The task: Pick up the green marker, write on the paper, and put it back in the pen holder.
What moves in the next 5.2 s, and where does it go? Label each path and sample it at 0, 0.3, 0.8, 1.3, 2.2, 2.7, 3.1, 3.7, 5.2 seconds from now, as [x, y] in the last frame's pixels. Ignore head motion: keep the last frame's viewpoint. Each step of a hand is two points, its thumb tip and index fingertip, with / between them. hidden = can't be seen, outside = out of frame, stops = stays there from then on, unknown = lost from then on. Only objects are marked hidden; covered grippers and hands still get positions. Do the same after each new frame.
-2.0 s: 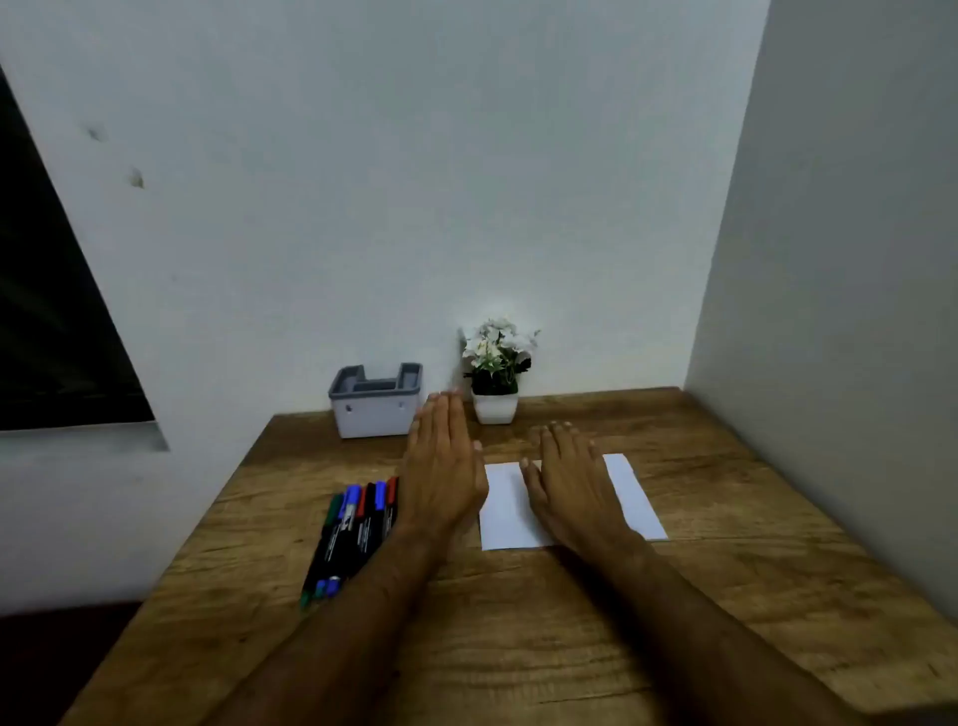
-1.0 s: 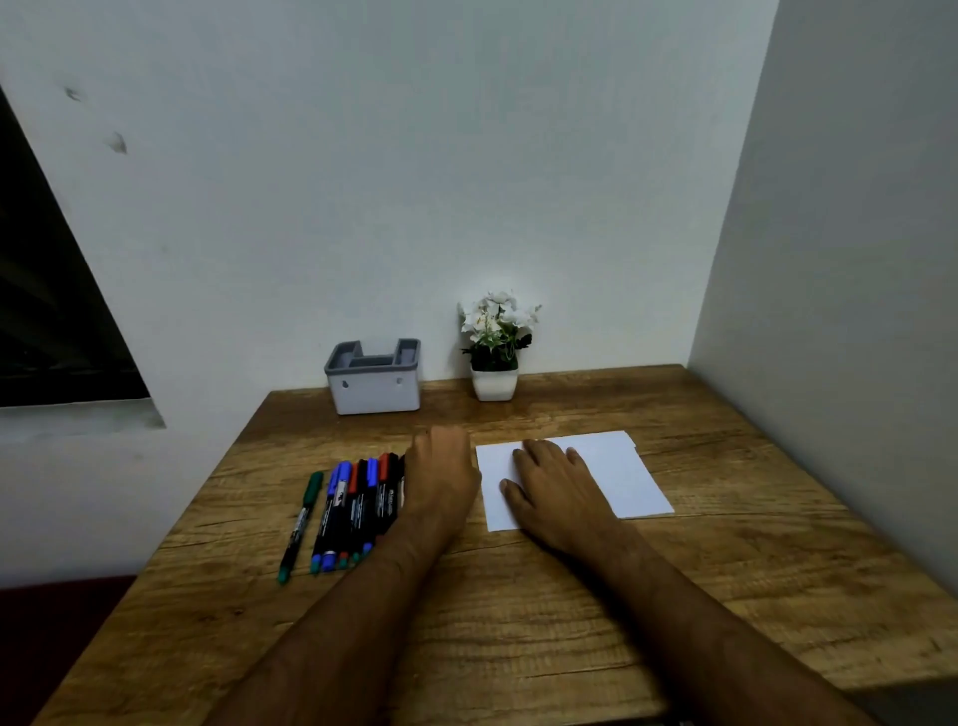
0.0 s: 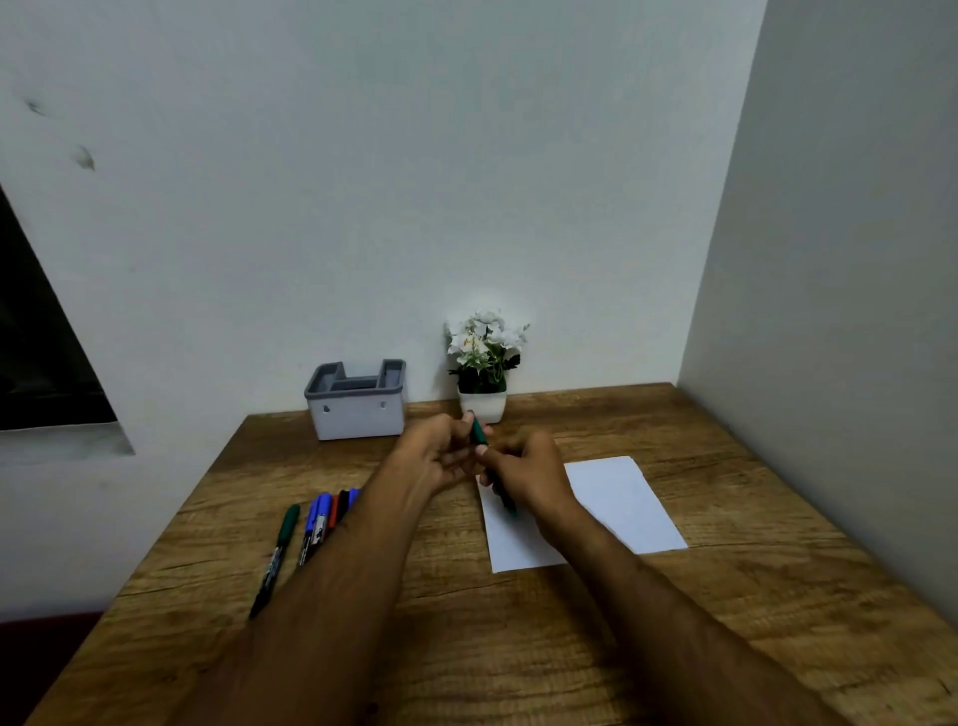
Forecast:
green marker: [493, 467] [496, 459] [533, 466] [548, 468] [594, 455] [561, 483] [556, 485] [549, 490] [562, 479]
white sheet of paper: [579, 513] [579, 513] [579, 513] [579, 513] [604, 530] [589, 522] stops
green marker cap: [477, 431] [475, 428] [479, 439] [483, 450] [477, 455] stops
left hand: [473, 427]/[484, 428] [462, 428]/[471, 419] [487, 438]/[473, 438] [468, 451]/[464, 454] [495, 512]/[459, 469] stops
right hand: [481, 447]/[483, 476] [492, 442]/[481, 463] [533, 443]/[529, 421] [526, 449]/[523, 455] [558, 448]/[541, 444] [528, 499]/[520, 502] [520, 503]/[512, 511] [514, 507]/[508, 519] [527, 496]/[522, 502]

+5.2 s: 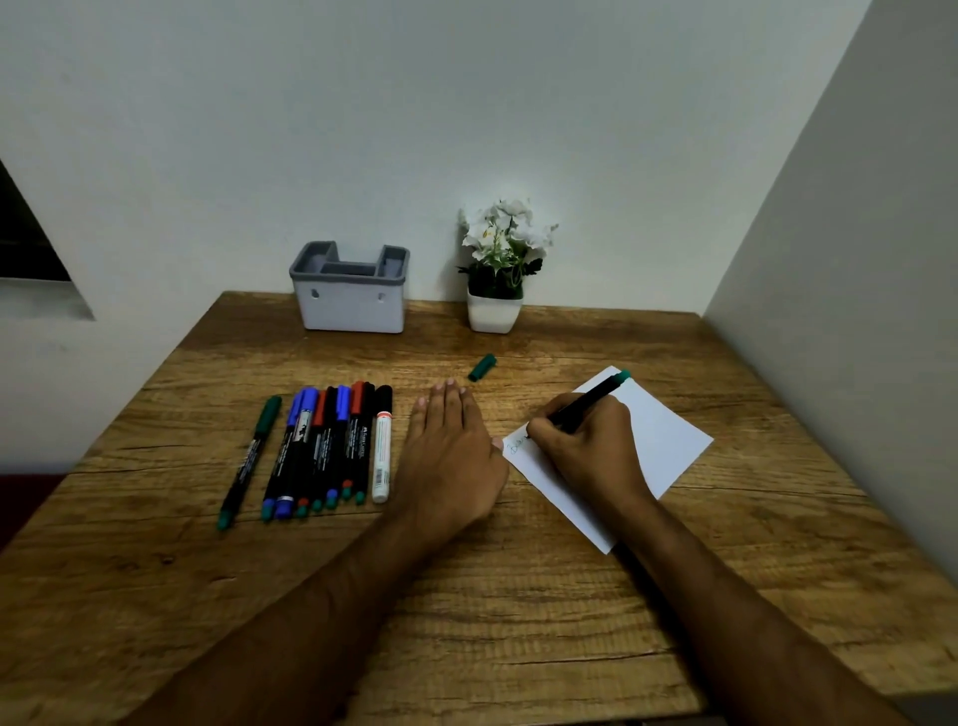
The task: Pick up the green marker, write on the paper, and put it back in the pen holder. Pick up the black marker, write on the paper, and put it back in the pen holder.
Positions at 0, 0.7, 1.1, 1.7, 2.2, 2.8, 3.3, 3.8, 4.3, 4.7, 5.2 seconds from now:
green marker: [581, 404] [610, 349] [598, 353] [590, 356] [575, 361] [558, 355] [498, 324] [387, 228] [391, 235] [401, 251] [401, 251]
green marker cap: [482, 367] [482, 367] [492, 357] [508, 342] [512, 348] [513, 335] [456, 294] [381, 180] [390, 210] [402, 241] [402, 241]
left hand: [494, 430]/[463, 379] [491, 367]/[481, 359] [491, 358]/[494, 364] [504, 337]/[501, 330] [507, 347]/[506, 341] [501, 331]/[505, 321] [485, 305]/[461, 279] [397, 199]/[379, 180] [406, 224]/[388, 209] [390, 243]/[382, 232] [403, 349]/[391, 346]
right hand: [539, 417]/[532, 424] [567, 345]/[557, 350] [562, 346]/[561, 347] [566, 344]/[563, 341] [557, 352]/[560, 342] [550, 348]/[547, 340] [482, 336]/[494, 312] [427, 368]/[440, 362] [419, 358]/[433, 361] [422, 362]/[435, 364] [394, 409]/[417, 423]

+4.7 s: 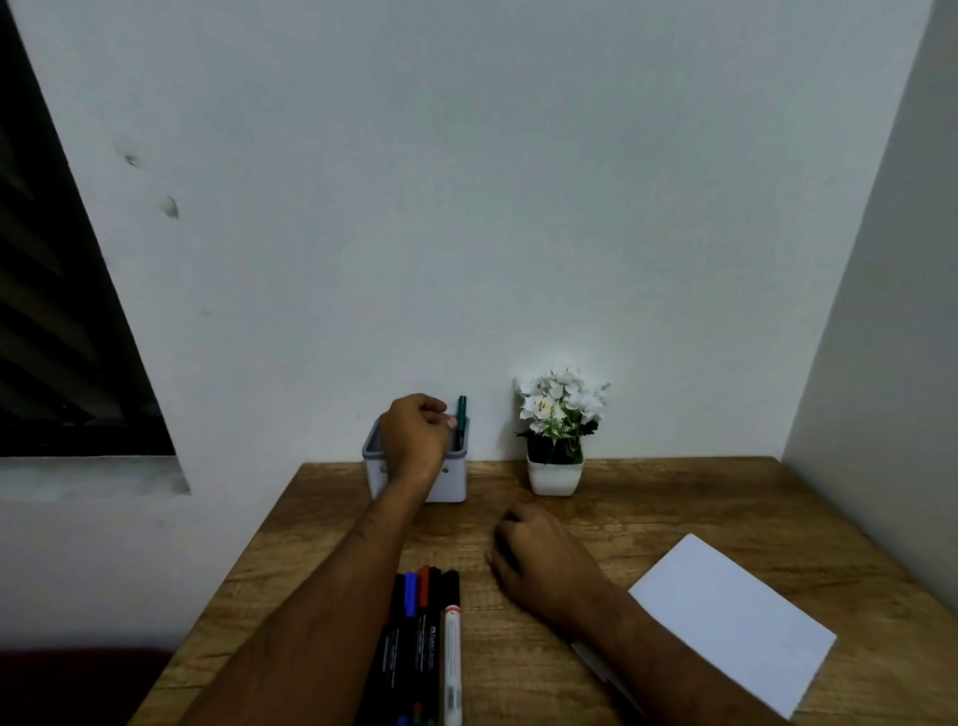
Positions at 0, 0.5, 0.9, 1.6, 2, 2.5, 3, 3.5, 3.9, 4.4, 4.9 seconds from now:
white-barreled black marker: [452, 648] [452, 648] [464, 683] [552, 581] [595, 570] [689, 632] [706, 583] [722, 559] [686, 601] [673, 595] [663, 601]
wide black marker cap: [451, 587] [451, 587] [476, 566] [519, 531] [569, 533] [546, 500] [578, 554] stops
left hand: [452, 421]/[445, 411] [468, 532]/[457, 530] [460, 571]/[457, 574] [520, 535]/[513, 541] [566, 523]/[574, 538] [546, 483]/[530, 503] [586, 531]/[556, 551] [581, 588]/[531, 539] [583, 605]/[539, 544] stops
right hand: [487, 541]/[499, 540] [463, 607]/[486, 623] [462, 660]/[481, 667] [550, 589]/[567, 586] [584, 558]/[580, 582] [649, 577]/[634, 600] [683, 546]/[662, 507] [668, 546]/[652, 538] [642, 592]/[637, 607] [632, 598]/[630, 610] [626, 604]/[628, 617]

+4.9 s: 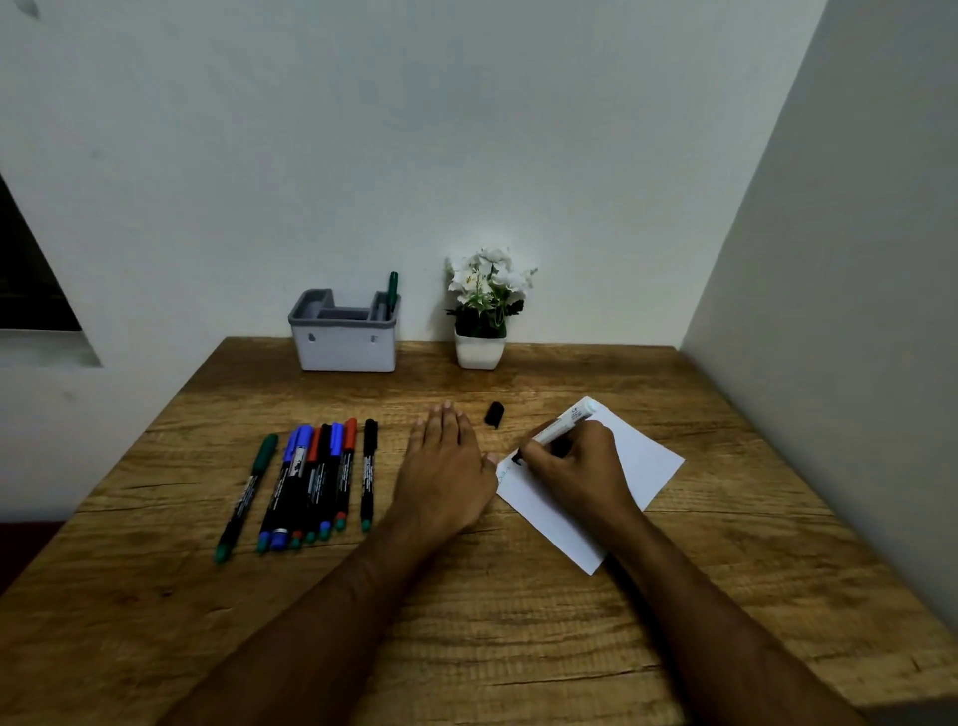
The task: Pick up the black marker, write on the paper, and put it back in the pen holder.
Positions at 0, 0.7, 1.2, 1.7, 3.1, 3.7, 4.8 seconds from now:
white-barreled black marker: [555, 431] [570, 424] [578, 418] [581, 419] [547, 381] [518, 376] [386, 265]
wide black marker cap: [494, 413] [494, 413] [494, 413] [494, 413] [503, 370] [500, 350] [376, 221]
left hand: [492, 447]/[459, 404] [491, 448]/[460, 405] [492, 448]/[459, 404] [491, 449]/[459, 404] [500, 356]/[502, 351] [495, 347]/[505, 331] [389, 236]/[373, 216]
right hand: [528, 443]/[529, 454] [540, 439]/[540, 454] [546, 432]/[546, 447] [549, 433]/[552, 452] [548, 393]/[541, 379] [523, 386]/[510, 372] [413, 377]/[422, 382]

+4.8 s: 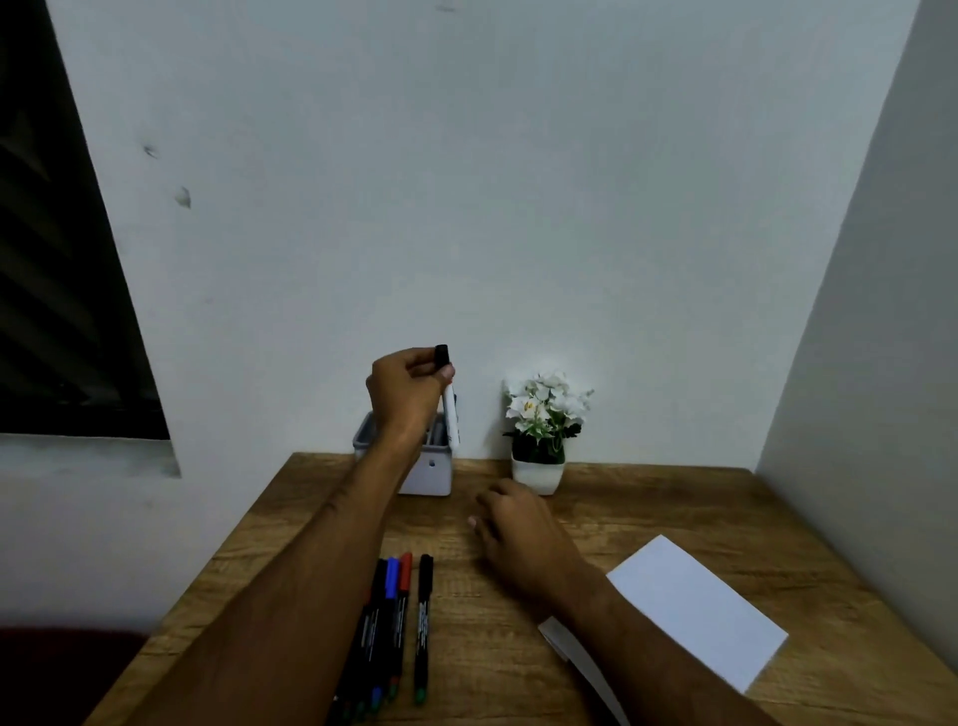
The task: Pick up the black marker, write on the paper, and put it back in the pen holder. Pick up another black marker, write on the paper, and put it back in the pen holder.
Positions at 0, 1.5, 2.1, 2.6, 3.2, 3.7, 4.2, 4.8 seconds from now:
white-barreled black marker: [449, 398] [442, 426] stops
slim black marker with green end: [424, 629] [419, 636] [509, 571] [576, 590] [606, 588] [673, 500] [681, 563] [669, 571]
wide black marker cap: [442, 358] [447, 409] stops
slim black marker cap: [425, 573] hidden [498, 521] [555, 534] [538, 548] stops
left hand: [453, 372]/[439, 353] [439, 539]/[439, 528] [498, 526]/[491, 518] [554, 526]/[561, 525] [557, 533]/[537, 536] [546, 539]/[564, 525] [567, 601]/[598, 568] [565, 596]/[597, 558]
right hand: [471, 511]/[480, 515] [421, 616]/[443, 628] [503, 573]/[513, 588] [556, 554]/[559, 584] [587, 554]/[585, 566] [660, 529]/[653, 505] [638, 562]/[634, 560] [626, 574]/[626, 583]

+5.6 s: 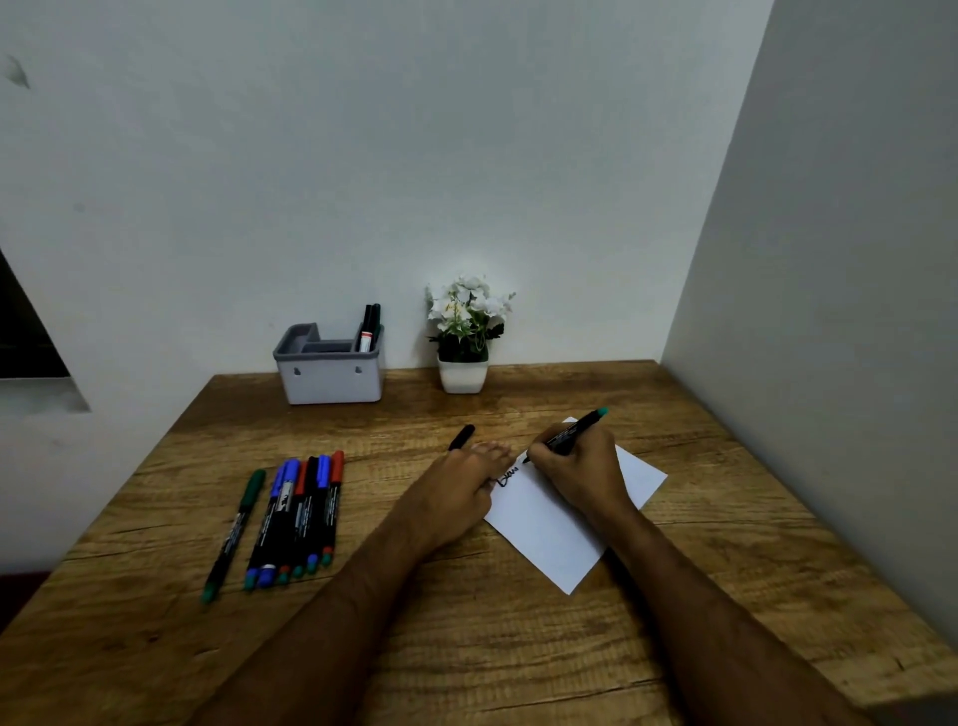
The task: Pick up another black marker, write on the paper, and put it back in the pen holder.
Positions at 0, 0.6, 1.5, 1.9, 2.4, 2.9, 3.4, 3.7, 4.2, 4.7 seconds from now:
slim black marker with green end: [567, 436] [575, 431] [587, 427] [577, 412] [566, 407] [541, 400] [519, 408] [520, 400] [487, 399] [375, 347]
slim black marker cap: [461, 437] [461, 437] [461, 437] [463, 422] [465, 403] [467, 385] [473, 388] [485, 383] [454, 381] [358, 306]
left hand: [487, 469]/[513, 434] [486, 474]/[513, 442] [486, 472]/[516, 446] [487, 448]/[505, 429] [471, 435]/[476, 435] [469, 370]/[464, 362] [468, 378]/[462, 373] [481, 380]/[475, 371] [461, 379]/[465, 375] [372, 308]/[359, 303]
right hand: [538, 447]/[534, 455] [546, 442]/[544, 452] [555, 430]/[550, 441] [533, 410]/[540, 413] [556, 400]/[550, 396] [541, 397]/[533, 384] [523, 409]/[515, 396] [522, 401]/[513, 395] [483, 400]/[479, 384] [443, 432]/[429, 401]

